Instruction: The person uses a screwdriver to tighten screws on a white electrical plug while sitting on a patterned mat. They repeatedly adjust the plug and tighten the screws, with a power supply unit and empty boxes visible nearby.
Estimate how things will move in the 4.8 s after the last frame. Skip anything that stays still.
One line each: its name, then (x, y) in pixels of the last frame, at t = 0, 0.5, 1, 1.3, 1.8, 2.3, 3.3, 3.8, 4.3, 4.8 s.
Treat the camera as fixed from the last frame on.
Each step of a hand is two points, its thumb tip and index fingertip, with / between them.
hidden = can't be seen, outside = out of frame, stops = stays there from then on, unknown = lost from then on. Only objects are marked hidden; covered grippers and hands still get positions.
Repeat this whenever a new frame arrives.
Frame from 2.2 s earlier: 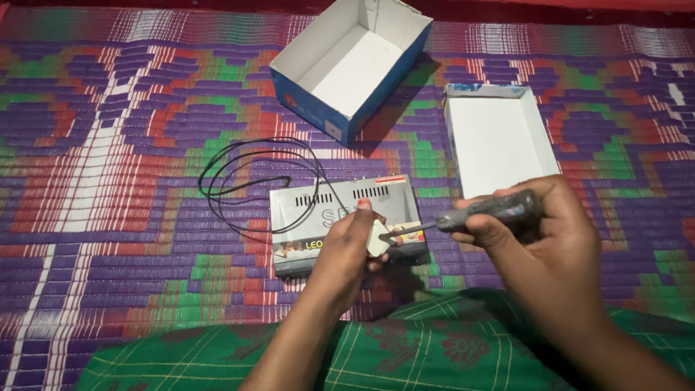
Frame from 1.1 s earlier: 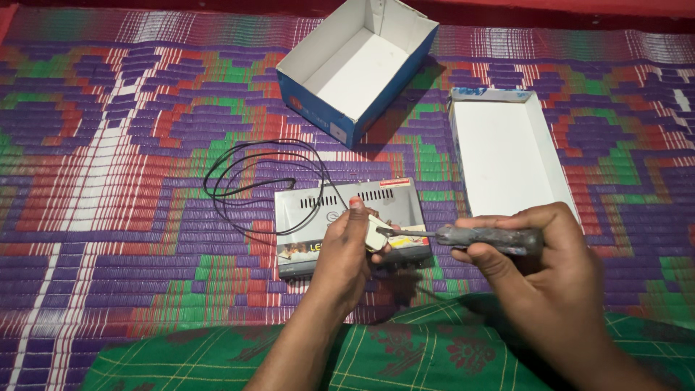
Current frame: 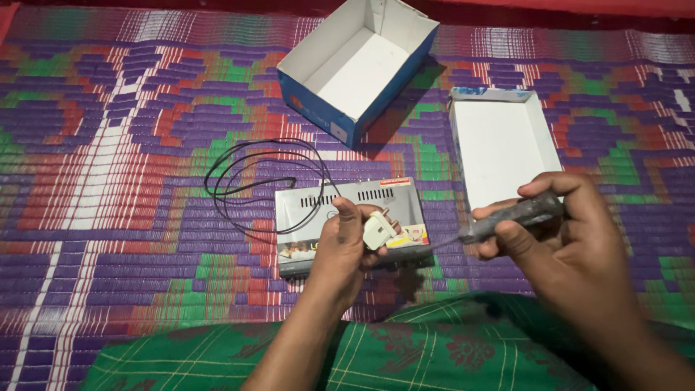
white and yellow electrical plug: (378, 230) (381, 236) (387, 242) (389, 249) (389, 257) (395, 265) (389, 266) (388, 268) (391, 268) (394, 270)
gray-handled screwdriver: (491, 226) (480, 214) (477, 210) (472, 214) (463, 216) (452, 231) (443, 252) (451, 271) (481, 241) (462, 238)
left hand: (338, 201)/(384, 222) (342, 202)/(391, 233) (348, 205)/(396, 238) (354, 207)/(394, 247) (360, 214)/(394, 247) (366, 216)/(404, 254) (364, 215)/(401, 257) (366, 213)/(400, 259) (363, 211)/(400, 256) (374, 214)/(404, 257)
right hand: (509, 222)/(526, 198) (504, 202)/(526, 184) (501, 192)/(521, 183) (490, 193)/(514, 183) (470, 199)/(500, 182) (446, 227)/(479, 194) (445, 267)/(470, 216) (464, 298)/(477, 258) (501, 239)/(524, 208) (468, 224)/(500, 203)

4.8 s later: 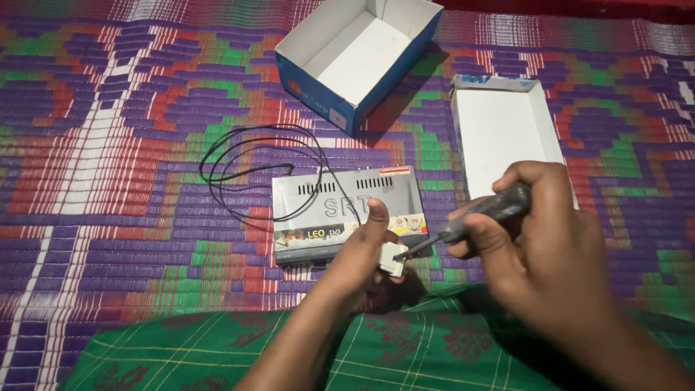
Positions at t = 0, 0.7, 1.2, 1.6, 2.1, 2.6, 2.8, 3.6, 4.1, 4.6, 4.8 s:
white and yellow electrical plug: (392, 258) (390, 256) (389, 255) (389, 255) (383, 245) (377, 247) (378, 246) (370, 244) (374, 248) stops
gray-handled screwdriver: (464, 225) (446, 230) (454, 236) (457, 235) (468, 245) (447, 262) (448, 267) (432, 266) (440, 264) (432, 273) (432, 273)
left hand: (373, 201)/(402, 246) (365, 198)/(401, 243) (361, 197)/(400, 243) (365, 200)/(401, 245) (371, 192)/(383, 234) (370, 197)/(375, 228) (376, 208)/(375, 223) (363, 197)/(372, 226) (370, 202)/(387, 236) (361, 191)/(375, 230) (368, 199)/(375, 239)
right hand: (471, 211)/(504, 190) (428, 233)/(480, 197) (437, 247)/(493, 207) (444, 243)/(491, 207) (483, 253)/(483, 240) (452, 273)/(434, 253) (449, 282)/(436, 264) (445, 287)/(435, 260) (483, 281)/(443, 244) (429, 271)/(414, 282) (431, 267)/(428, 295)

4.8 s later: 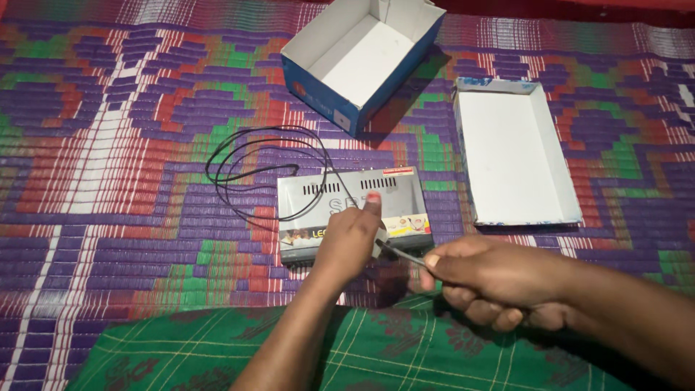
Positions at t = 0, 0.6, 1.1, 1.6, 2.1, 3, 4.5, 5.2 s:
white and yellow electrical plug: (379, 241) (380, 241) (383, 218) (405, 210) (406, 222) (397, 222) (400, 212) (377, 214)
gray-handled screwdriver: (434, 268) (431, 263) (430, 218) (443, 215) (439, 219) (440, 218) (449, 213) (471, 238)
left hand: (372, 197)/(379, 236) (376, 205)/(379, 229) (371, 191)/(389, 207) (405, 220)/(410, 193) (400, 237)/(401, 215) (383, 226)/(384, 208) (407, 225)/(394, 194) (358, 201)/(378, 194)
right hand: (434, 263)/(431, 290) (452, 281)/(451, 269) (396, 232)/(408, 228) (406, 226)/(412, 190) (410, 245)/(407, 216) (414, 248)/(411, 200) (436, 221)/(424, 202) (470, 259)/(462, 216)

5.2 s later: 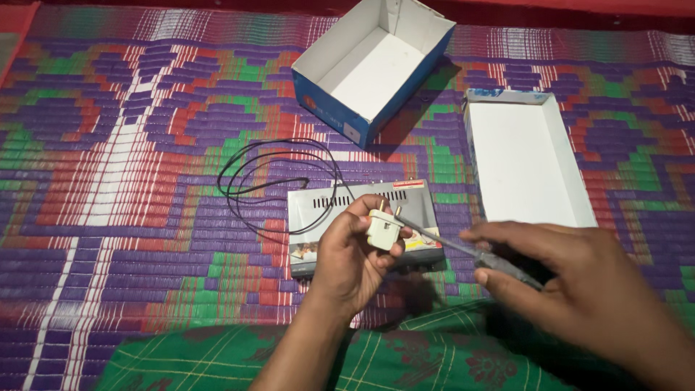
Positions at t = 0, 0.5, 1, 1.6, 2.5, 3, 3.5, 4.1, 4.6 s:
gray-handled screwdriver: (482, 257) (474, 270) (469, 265) (471, 263) (479, 238) (476, 222) (473, 224) (469, 224) (476, 222)
left hand: (364, 217)/(384, 210) (367, 222)/(388, 218) (369, 217)/(392, 230) (373, 220)/(396, 235) (371, 220)/(393, 235) (371, 220)/(393, 233) (367, 216)/(389, 226) stops
right hand: (481, 279)/(472, 234) (473, 284)/(461, 256) (470, 268)/(452, 252) (472, 268)/(459, 257) (526, 234)/(519, 230) (522, 235)/(518, 201) (522, 221)/(522, 206) (524, 226)/(522, 195) (528, 231)/(529, 218)

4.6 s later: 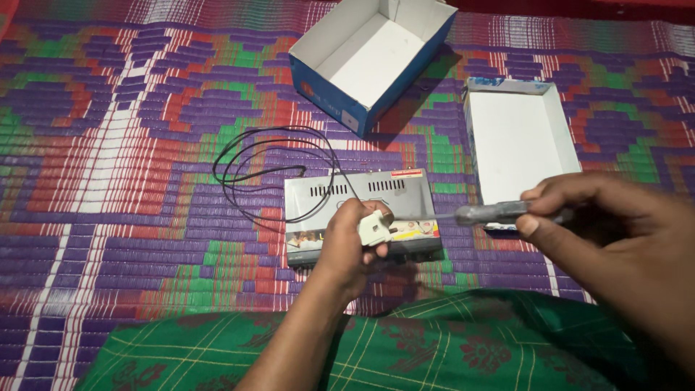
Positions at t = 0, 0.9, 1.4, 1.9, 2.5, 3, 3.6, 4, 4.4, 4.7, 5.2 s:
white and yellow electrical plug: (374, 229) (380, 235) (381, 235) (379, 235) (378, 228) (384, 230) (388, 231) stops
gray-handled screwdriver: (478, 214) (476, 224) (475, 226) (473, 227) (473, 214) (483, 211) (488, 213) (494, 212) (507, 213) (490, 217) (492, 219)
left hand: (365, 206)/(386, 219) (370, 207)/(397, 227) (372, 209)/(395, 227) (372, 209)/(394, 227) (369, 205)/(390, 220) (375, 206)/(395, 220) (380, 207)/(400, 220) (378, 207)/(399, 217) (377, 205)/(398, 217) (378, 206)/(399, 219) (381, 211)/(402, 223)
right hand: (530, 224)/(532, 210) (567, 243)/(524, 219) (545, 245)/(523, 224) (516, 252)/(518, 222) (531, 223)/(532, 180) (523, 212)/(540, 161) (512, 217)/(546, 185) (522, 209)/(552, 187) (541, 207)/(575, 181) (523, 221)/(550, 192) (527, 221)/(553, 188)

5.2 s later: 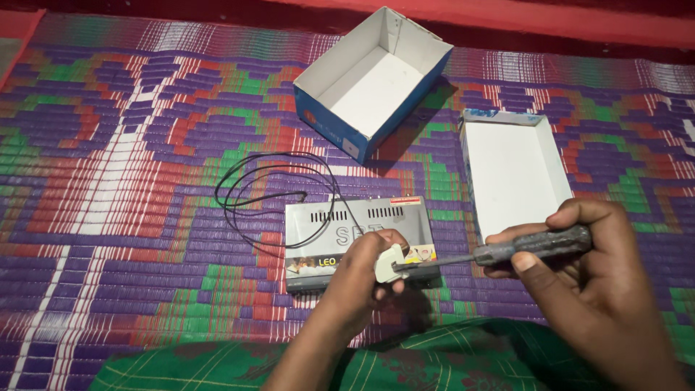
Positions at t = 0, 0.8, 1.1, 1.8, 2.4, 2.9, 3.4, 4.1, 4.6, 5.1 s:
white and yellow electrical plug: (390, 264) (390, 266) (390, 266) (383, 259) (378, 254) (380, 253) (380, 251) (380, 253) (383, 256) (387, 260)
gray-handled screwdriver: (493, 253) (496, 260) (496, 261) (503, 261) (479, 302) (485, 278) (471, 294) (485, 277) (497, 260) (499, 259)
left hand: (383, 241)/(403, 254) (379, 240)/(403, 259) (379, 242)/(403, 259) (372, 232)/(397, 250) (367, 229)/(389, 244) (368, 227)/(394, 243) (363, 228)/(390, 240) (366, 229)/(392, 240) (370, 232)/(395, 248) (376, 233)/(401, 252)
right hand: (527, 257)/(552, 226) (530, 265)/(558, 239) (530, 262)/(554, 237) (536, 283)/(584, 260) (497, 327)/(539, 346) (507, 300)/(542, 293) (480, 319)/(494, 296) (509, 300)/(539, 260) (516, 262)/(581, 224) (518, 259)/(571, 228)

